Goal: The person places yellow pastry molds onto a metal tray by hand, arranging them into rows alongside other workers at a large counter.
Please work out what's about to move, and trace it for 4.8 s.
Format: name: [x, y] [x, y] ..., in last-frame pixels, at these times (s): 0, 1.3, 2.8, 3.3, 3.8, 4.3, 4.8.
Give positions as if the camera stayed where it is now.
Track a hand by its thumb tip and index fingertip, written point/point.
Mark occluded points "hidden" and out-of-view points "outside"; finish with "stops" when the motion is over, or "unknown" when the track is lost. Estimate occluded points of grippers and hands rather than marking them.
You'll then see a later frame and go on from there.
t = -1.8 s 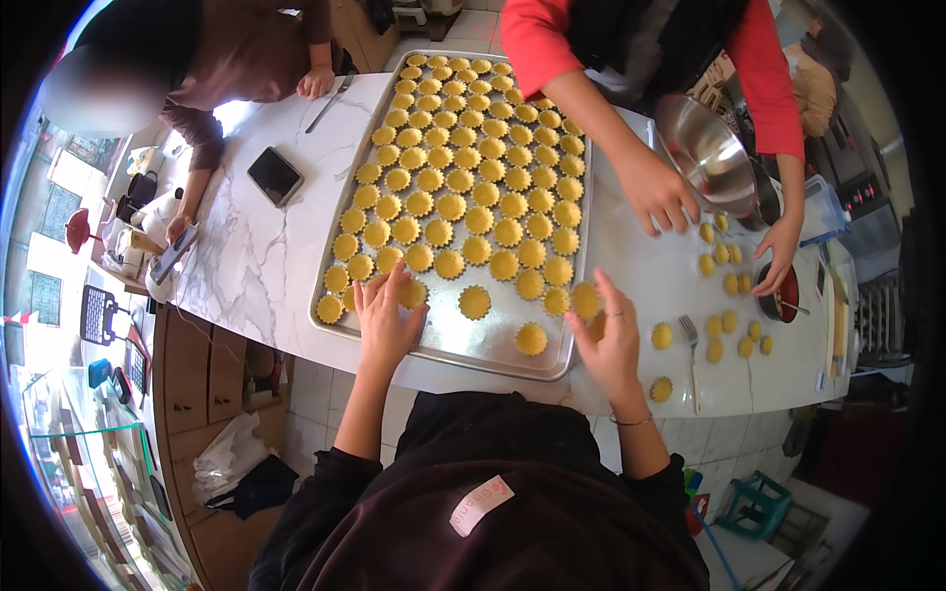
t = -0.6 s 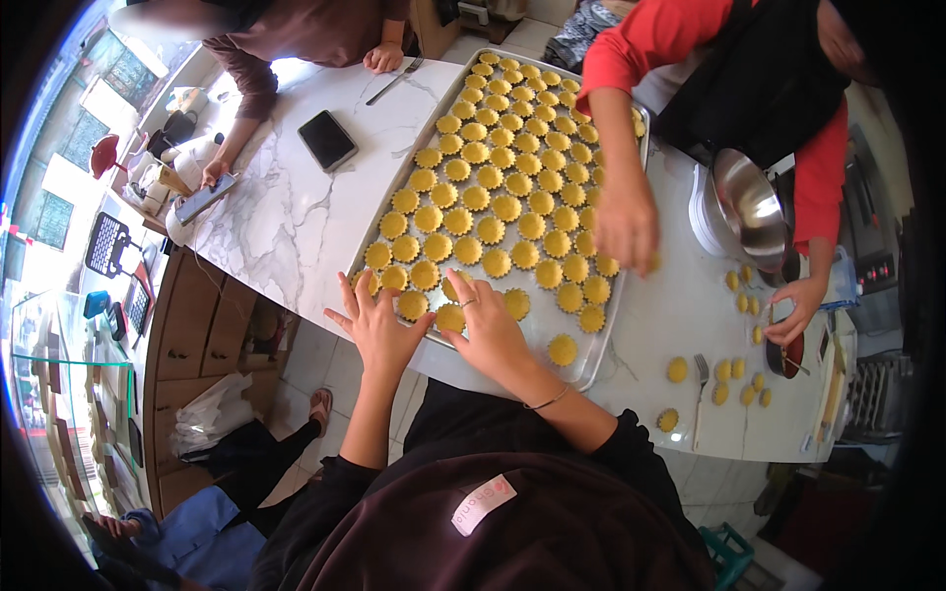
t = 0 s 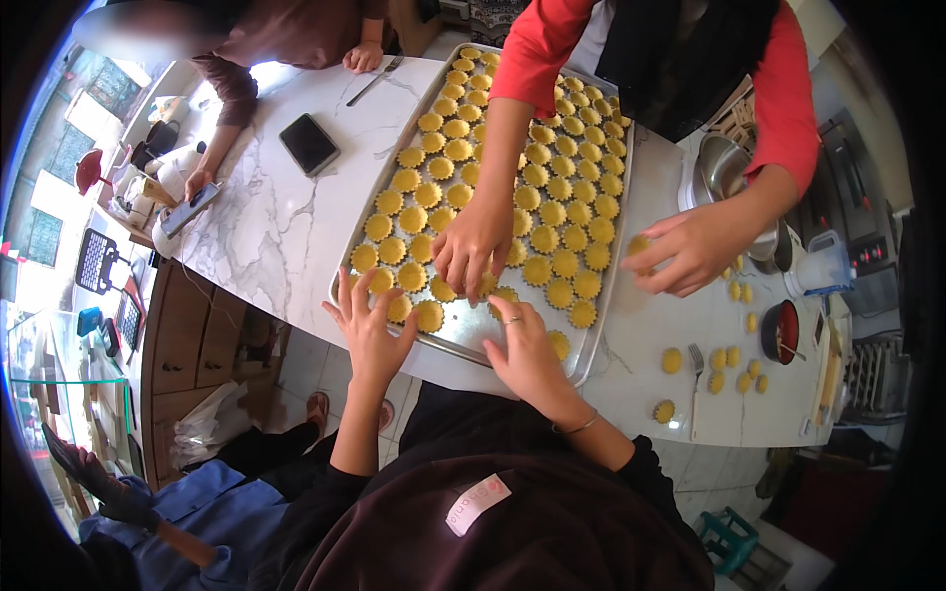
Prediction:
yellow fluted pastry mold: [503, 303] [498, 301] [497, 311] [491, 335] [492, 331] [494, 307] [494, 308]
yellow fluted pastry mold: [671, 359] [671, 359] [548, 321] [508, 292] [508, 280] [531, 310] [530, 296]
left hand: [411, 314]/[395, 299] [437, 330]/[437, 320] [503, 327]/[494, 301] [495, 351]/[483, 320] [490, 351]/[482, 322] [491, 327]/[486, 299] [498, 331]/[492, 300]
right hand: [488, 342]/[493, 297] [602, 353]/[625, 329] [522, 336]/[548, 280] [495, 308]/[506, 251] [499, 297]/[515, 239] [525, 333]/[537, 275] [517, 314]/[535, 257]

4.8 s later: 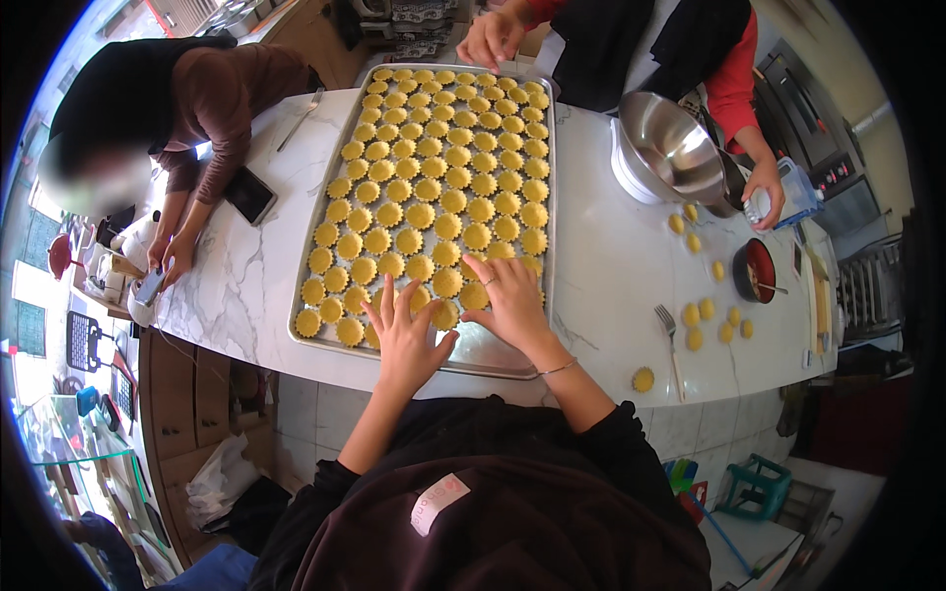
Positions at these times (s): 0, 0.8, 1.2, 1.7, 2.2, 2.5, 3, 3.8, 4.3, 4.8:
yellow fluted pastry mold: [643, 378] [639, 377] [435, 342] [413, 329] stops
yellow fluted pastry mold: [693, 338] [693, 338] [693, 338] [693, 338] [693, 338] [693, 338] [698, 329] [524, 355] stops
left hand: [453, 336]/[440, 307] [340, 346]/[327, 329] [356, 354]/[345, 338] [360, 362]/[356, 362] [323, 357]/[317, 353] [338, 344]/[310, 333] [324, 336]/[296, 325] [367, 348]/[349, 332] [486, 353]/[492, 340] [506, 341]/[506, 330]
right hand: [467, 315]/[468, 256] [618, 386]/[641, 359] [441, 361]/[424, 315] [434, 349]/[417, 316] [437, 348]/[426, 310] [635, 317]/[650, 293] [678, 330]/[705, 315] [510, 364]/[528, 312] [516, 368]/[530, 316] [518, 369]/[534, 318]

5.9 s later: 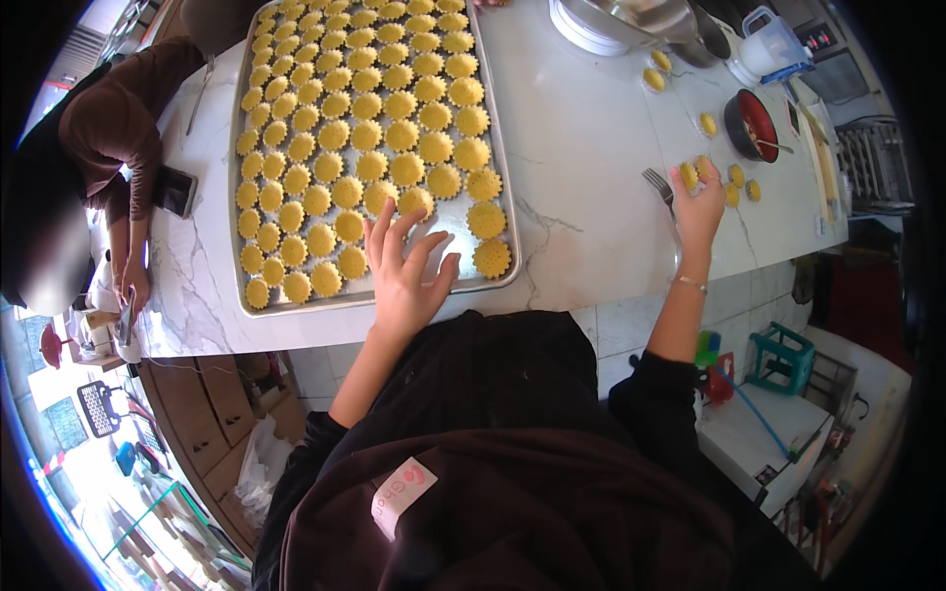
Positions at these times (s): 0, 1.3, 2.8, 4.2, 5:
yellow fluted pastry mold: [689, 176] [443, 228] [418, 207] stops
yellow fluted pastry mold: [705, 167] [705, 167] [705, 167] [441, 265] [455, 255]
left hand: [445, 255]/[443, 237] [427, 269]/[420, 254] [444, 244]/[424, 223] [413, 280]/[410, 270] [414, 274]/[413, 260]
right hand: [666, 170]/[698, 160] [450, 251]/[441, 186] [510, 237]/[522, 178] [446, 296]/[430, 231] [720, 184]/[752, 182]

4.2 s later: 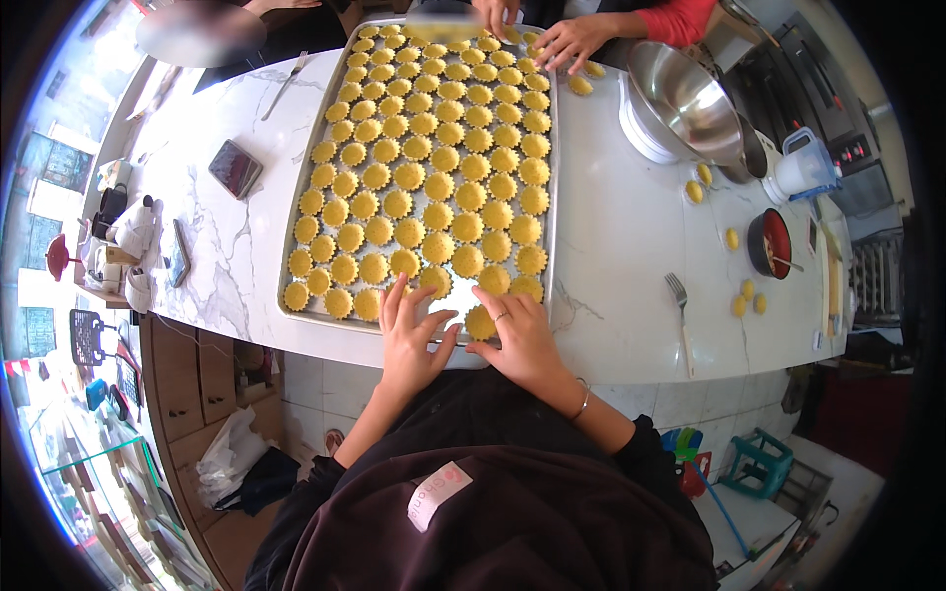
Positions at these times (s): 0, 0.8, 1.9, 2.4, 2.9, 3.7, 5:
yellow fluted pastry mold: [739, 306] [740, 301] [463, 297] stops
yellow fluted pastry mold: [732, 239] [732, 239] [732, 239] [732, 239] [735, 245] [697, 236] [426, 312]
left hand: [448, 326]/[447, 316] [449, 321]/[451, 308] [445, 322]/[437, 306] [448, 314]/[442, 295] [395, 312]/[381, 290] [346, 351]/[326, 339] [350, 314]/[329, 300]
right hand: [473, 348]/[477, 288] [731, 293]/[760, 294] [491, 314]/[507, 252] [561, 314]/[591, 268] [714, 244]/[747, 246] [684, 231]/[713, 217] [434, 327]/[447, 275]

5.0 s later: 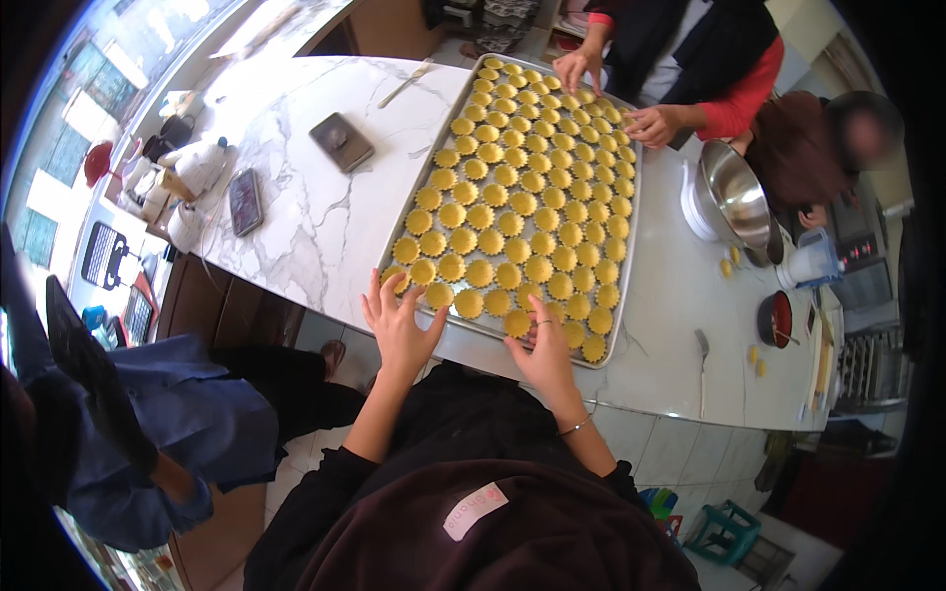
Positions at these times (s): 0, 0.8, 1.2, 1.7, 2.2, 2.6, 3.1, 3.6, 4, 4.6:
yellow fluted pastry mold: [752, 355] [752, 355] [750, 351] [752, 349] [614, 330] [555, 292] [545, 286] stops
yellow fluted pastry mold: [726, 267] [726, 267] [726, 267] [726, 267] [726, 267] [726, 267] [726, 267] [726, 267] [723, 266] [557, 275]
left hand: [436, 311]/[421, 293] [356, 328]/[337, 313] [380, 370]/[356, 359] [384, 394]/[357, 385] [395, 381]/[374, 369] [373, 389]/[352, 379] [362, 390]/[340, 379] [363, 377]/[343, 365] [381, 390]/[360, 380] [386, 415]/[364, 410]
right hand: [510, 338]/[534, 295] [729, 364]/[747, 372] [738, 346]/[755, 357] [743, 339]/[759, 351] [593, 341]/[624, 306] [541, 303]/[562, 264] [538, 300]/[562, 261] [706, 291]/[728, 290] [707, 262]/[735, 262] [544, 289]/[567, 240]

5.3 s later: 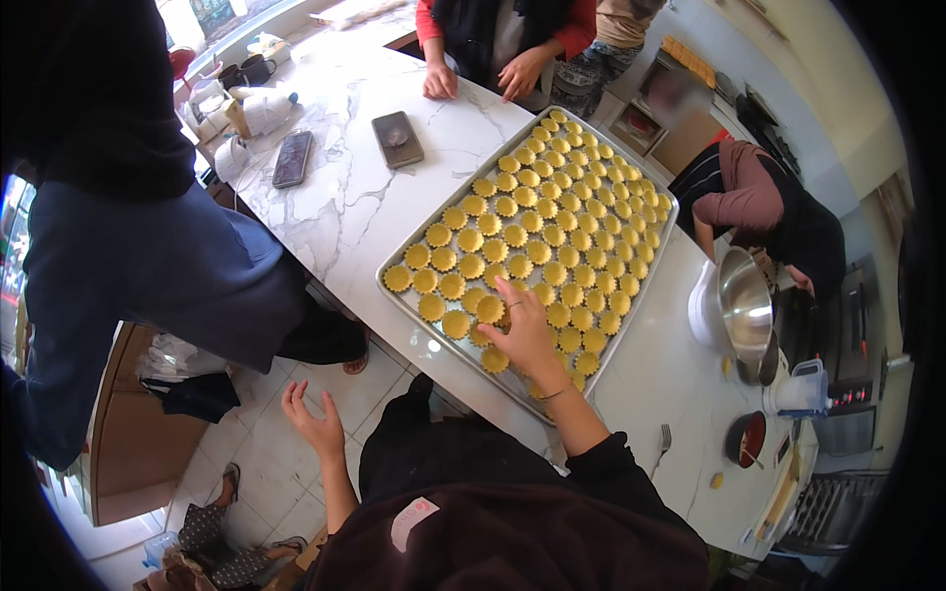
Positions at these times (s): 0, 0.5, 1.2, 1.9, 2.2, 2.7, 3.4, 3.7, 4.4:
yellow fluted pastry mold: [715, 480] [715, 480] [715, 480] [715, 480] [715, 480] [715, 480] [711, 476] [711, 480] [554, 293]
yellow fluted pastry mold: [726, 365] [726, 365] [723, 367] [622, 359] [558, 321] [534, 310] [534, 310] [534, 310] hidden
left hand: [324, 395]/[306, 383] [328, 370]/[313, 356] [371, 470]/[357, 465] [384, 466]/[371, 463] [389, 452]/[377, 448] [385, 465]/[375, 463] [381, 443]/[371, 438] [382, 461]/[370, 458] [375, 468]/[367, 469]
right hand: [484, 327]/[500, 279] [620, 364]/[647, 348] [713, 361]/[735, 367] [612, 366]/[648, 339] [551, 335]/[575, 291] [605, 354]/[629, 329] [707, 467]/[721, 486] [709, 469]/[721, 482] [541, 304]/[553, 265]

